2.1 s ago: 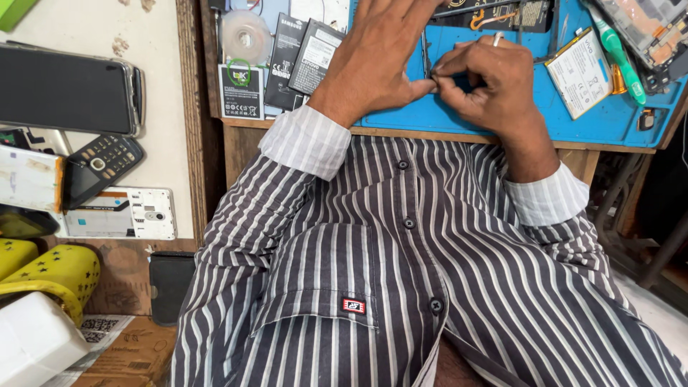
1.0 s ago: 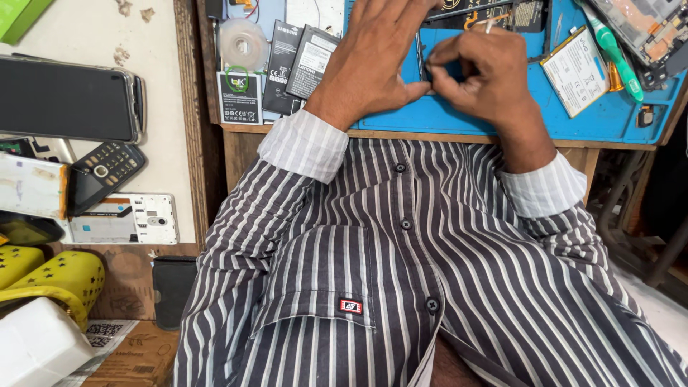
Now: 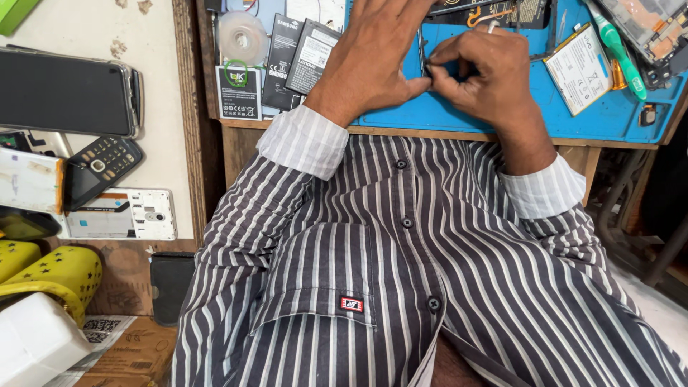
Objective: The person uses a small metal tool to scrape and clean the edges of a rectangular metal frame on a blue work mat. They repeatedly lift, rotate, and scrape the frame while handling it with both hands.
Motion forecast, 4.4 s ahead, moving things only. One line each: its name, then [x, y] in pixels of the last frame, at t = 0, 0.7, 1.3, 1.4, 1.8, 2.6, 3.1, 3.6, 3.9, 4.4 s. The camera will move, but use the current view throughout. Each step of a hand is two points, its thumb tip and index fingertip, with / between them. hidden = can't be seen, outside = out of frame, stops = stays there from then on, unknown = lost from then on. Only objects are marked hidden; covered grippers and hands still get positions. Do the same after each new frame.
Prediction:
small metal scraping tool: [427, 65] [428, 66] [425, 44] [425, 43] [425, 41] [465, 25] [476, 45] [445, 16] [431, 17] [425, 27]
left hand: [428, 79]/outside [428, 78]/outside [430, 83]/outside [430, 85]/outside [429, 88]/outside [434, 26]/[422, 18] [435, 93]/outside [434, 98]/outside [432, 86]/outside [431, 89]/outside
right hand: [433, 66]/[444, 66] [433, 65]/[443, 62] [438, 50]/[443, 48] [437, 47]/[443, 46] [434, 44]/[443, 40] [472, 25]/[480, 25] [489, 55]/[487, 48] [463, 24]/[460, 11] [446, 19]/[449, 14] [440, 34]/[441, 33]

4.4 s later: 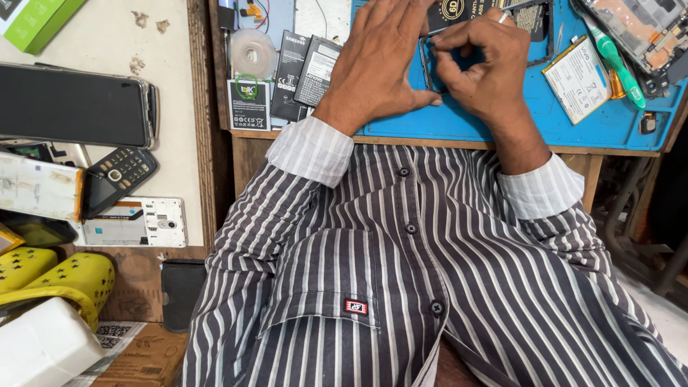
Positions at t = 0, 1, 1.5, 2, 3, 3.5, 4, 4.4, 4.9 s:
small metal scraping tool: [429, 42] [431, 59] [429, 40] [429, 41] [429, 62] [434, 88] [435, 72] [434, 67] [436, 84]
left hand: [436, 100]/outside [434, 101]/outside [433, 97]/outside [433, 98]/[430, 5] [430, 99]/[427, 4] [427, 96]/[426, 15] [431, 91]/[441, 23] stops
right hand: [443, 48]/[445, 48] [442, 61]/[446, 58] [446, 49]/[448, 46] [441, 50]/[447, 47] [441, 62]/[444, 59] [443, 92]/[450, 89] [445, 77]/[453, 76] [445, 73]/[455, 73] [447, 83]/[455, 84]

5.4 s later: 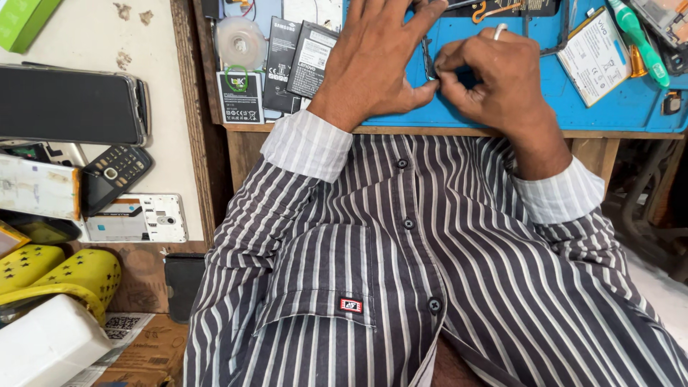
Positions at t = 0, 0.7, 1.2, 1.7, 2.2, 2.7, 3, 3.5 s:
rectangular metal phone frame: [496, 32] [495, 38] [495, 38] [498, 37] [502, 34] [522, 31] [506, 12] [485, 31]
small metal scraping tool: [435, 69] [429, 29] [431, 20] [470, 51] [465, 77] [558, 67] [571, 46] outside
left hand: [429, 81]/outside [431, 84]/outside [432, 87]/outside [434, 36]/[430, 12] [437, 18]/[422, 14] [461, 59]/outside [464, 101]/[445, 5] [467, 35]/outside
right hand: [446, 68]/[456, 68] [440, 36]/[446, 33] [447, 28]/[452, 23] [483, 55]/[489, 55] [475, 76]/[482, 83] [562, 67]/[572, 66] [579, 46]/[585, 47] outside

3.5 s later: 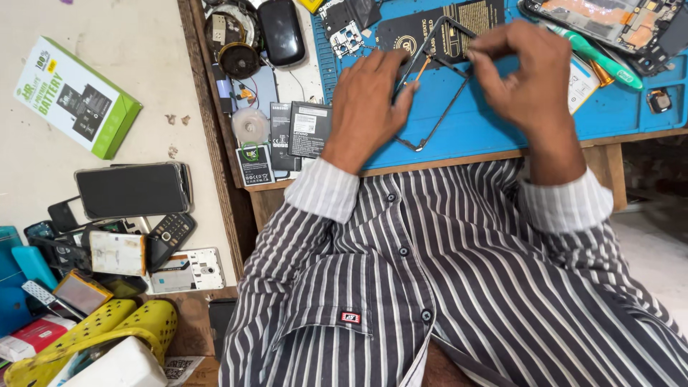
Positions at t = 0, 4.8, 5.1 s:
small metal scraping tool: [467, 49] hidden [511, 34]
right hand: [478, 51]/[484, 48] [477, 37]/[481, 39] [525, 39]/[525, 33]

